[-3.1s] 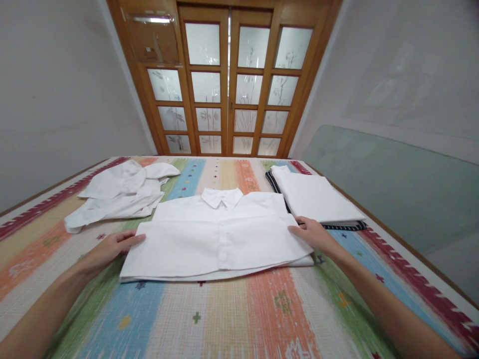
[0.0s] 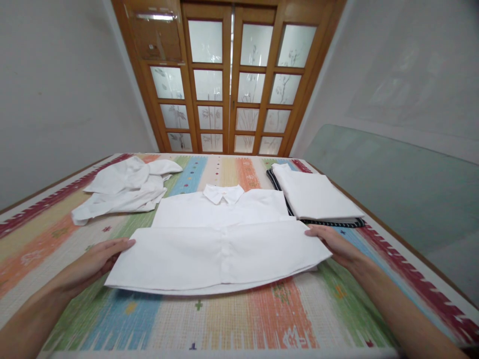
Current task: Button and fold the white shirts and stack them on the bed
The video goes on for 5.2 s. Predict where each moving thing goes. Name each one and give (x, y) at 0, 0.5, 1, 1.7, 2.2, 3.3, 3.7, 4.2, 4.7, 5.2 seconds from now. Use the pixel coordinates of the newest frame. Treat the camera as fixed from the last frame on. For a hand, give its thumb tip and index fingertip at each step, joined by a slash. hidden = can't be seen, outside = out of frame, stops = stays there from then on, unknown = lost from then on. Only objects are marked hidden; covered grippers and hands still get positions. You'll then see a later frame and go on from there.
left hand: (140, 244)/(136, 249) (147, 227)/(147, 223) (148, 222)/(156, 211) (158, 206)/(162, 206) (166, 215)/(164, 208) (213, 275)/(228, 255) (196, 270)/(220, 258) (177, 268)/(189, 244) (191, 270)/(195, 234) (175, 252)/(175, 230)
right hand: (304, 233)/(306, 237) (297, 214)/(297, 219) (297, 213)/(292, 202) (283, 200)/(284, 201) (271, 215)/(268, 203) (260, 272)/(244, 254) (278, 267)/(258, 258) (294, 256)/(276, 246) (270, 238)/(271, 220) (279, 243)/(285, 222)

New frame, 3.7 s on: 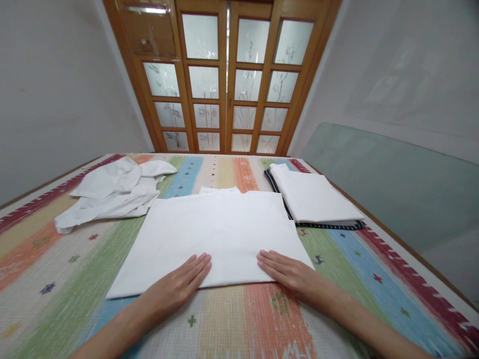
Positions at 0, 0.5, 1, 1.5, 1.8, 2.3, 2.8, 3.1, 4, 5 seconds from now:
white collared shirt: (216, 237) (216, 237) (216, 237) (216, 237) (216, 237) (215, 239) (213, 241) (212, 243) (228, 243) (226, 242)
left hand: (190, 280)/(214, 268) (169, 279)/(182, 253) (184, 280)/(188, 241) (167, 261)/(167, 236) (157, 235)/(151, 220) (149, 227)/(148, 227) (162, 226)/(157, 223) (156, 227)/(156, 226) unknown
right hand: (276, 275)/(255, 267) (293, 263)/(274, 252) (267, 243)/(269, 223) (277, 248)/(283, 225) (287, 236)/(289, 221) (289, 231)/(293, 226) (279, 229)/(280, 233) (283, 237)/(278, 231) (292, 269)/(296, 261) (228, 204)/(233, 193)

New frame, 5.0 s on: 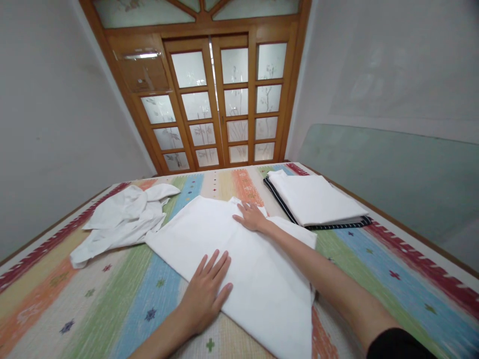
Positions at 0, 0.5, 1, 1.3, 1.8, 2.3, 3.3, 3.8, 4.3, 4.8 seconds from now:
white collared shirt: (236, 255) (236, 255) (233, 254) (234, 254) (237, 254) (229, 260) (242, 262) (243, 262) (240, 262) (233, 264)
left hand: (228, 287)/(234, 259) (189, 273)/(174, 259) (195, 282)/(182, 268) (204, 280)/(190, 260) (203, 266)/(195, 251) (177, 231)/(171, 223) (189, 235)/(185, 225) (180, 224)/(177, 223) (185, 221)/(177, 223) (180, 218)/(174, 220)
right hand: (233, 217)/(237, 206) (238, 214)/(241, 196) (245, 217)/(234, 204) (245, 218)/(236, 210) (247, 207)/(241, 197) (248, 196)/(247, 185) (264, 199)/(262, 187) (276, 197)/(273, 185) (281, 203)/(279, 181) (280, 208)/(275, 186)

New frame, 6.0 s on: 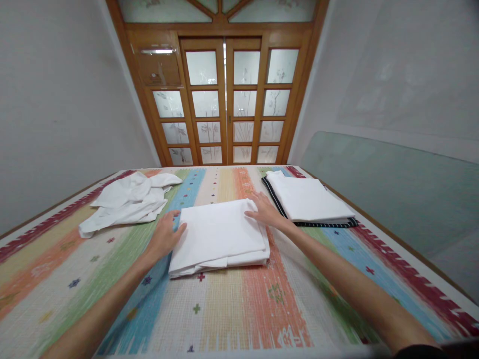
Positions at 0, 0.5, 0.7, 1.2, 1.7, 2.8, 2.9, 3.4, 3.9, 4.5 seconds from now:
white collared shirt: (220, 235) (220, 235) (220, 235) (220, 235) (220, 235) (218, 236) (218, 236) (229, 225) (232, 227) (235, 229)
left hand: (185, 223)/(181, 213) (221, 253)/(223, 231) (216, 229)/(216, 216) (209, 221)/(210, 209) (209, 222)/(210, 209) (199, 215)/(196, 207) (197, 216)/(194, 209) (203, 231)/(203, 238) (213, 227)/(208, 230) (217, 230)/(213, 221)
right hand: (246, 213)/(247, 199) (224, 249)/(225, 227) (225, 224)/(226, 213) (233, 211)/(236, 201) (243, 216)/(252, 203) (229, 263)/(217, 255) (235, 258)/(221, 253) (263, 224)/(260, 214) (262, 221)/(263, 221) (257, 223)/(253, 216)

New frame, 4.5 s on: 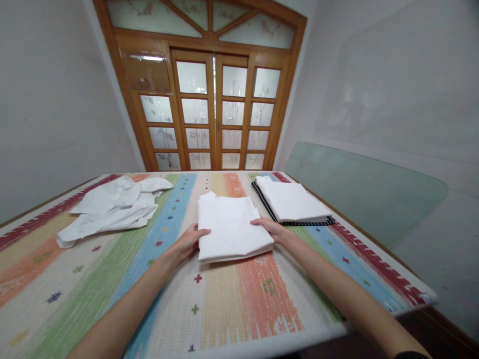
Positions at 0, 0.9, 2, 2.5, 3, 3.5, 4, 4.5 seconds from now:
white collared shirt: (231, 227) (236, 216) (292, 192) stops
left hand: (211, 231)/(207, 224) (215, 223)/(213, 207) (281, 207)/(273, 195) (277, 206)/(272, 195) (284, 219)/(280, 207) (277, 236)/(277, 220) (175, 207)/(172, 199) (144, 210)/(138, 213)
right hand: (249, 224)/(245, 218) (253, 213)/(249, 206) (306, 198)/(308, 197) (309, 200)/(310, 197) (294, 195)/(296, 191) (261, 190)/(263, 183) unknown

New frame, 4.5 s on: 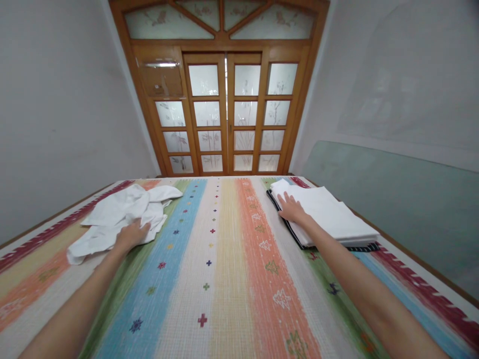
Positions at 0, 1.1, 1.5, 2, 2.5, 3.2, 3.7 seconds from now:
crumpled white shirt: (125, 216) (206, 237) (211, 233) (221, 228) (216, 221) (208, 219) (207, 222)
left hand: (151, 224)/(146, 225) (216, 237)/(217, 231) (196, 228)/(191, 210) (160, 215)/(166, 208) (137, 210)/(134, 208) (191, 248)/(196, 239) (205, 248)/(207, 255)
right hand: (280, 211)/(278, 195) (236, 206)/(234, 208) (248, 190)/(249, 190) (266, 183)/(266, 183) unknown

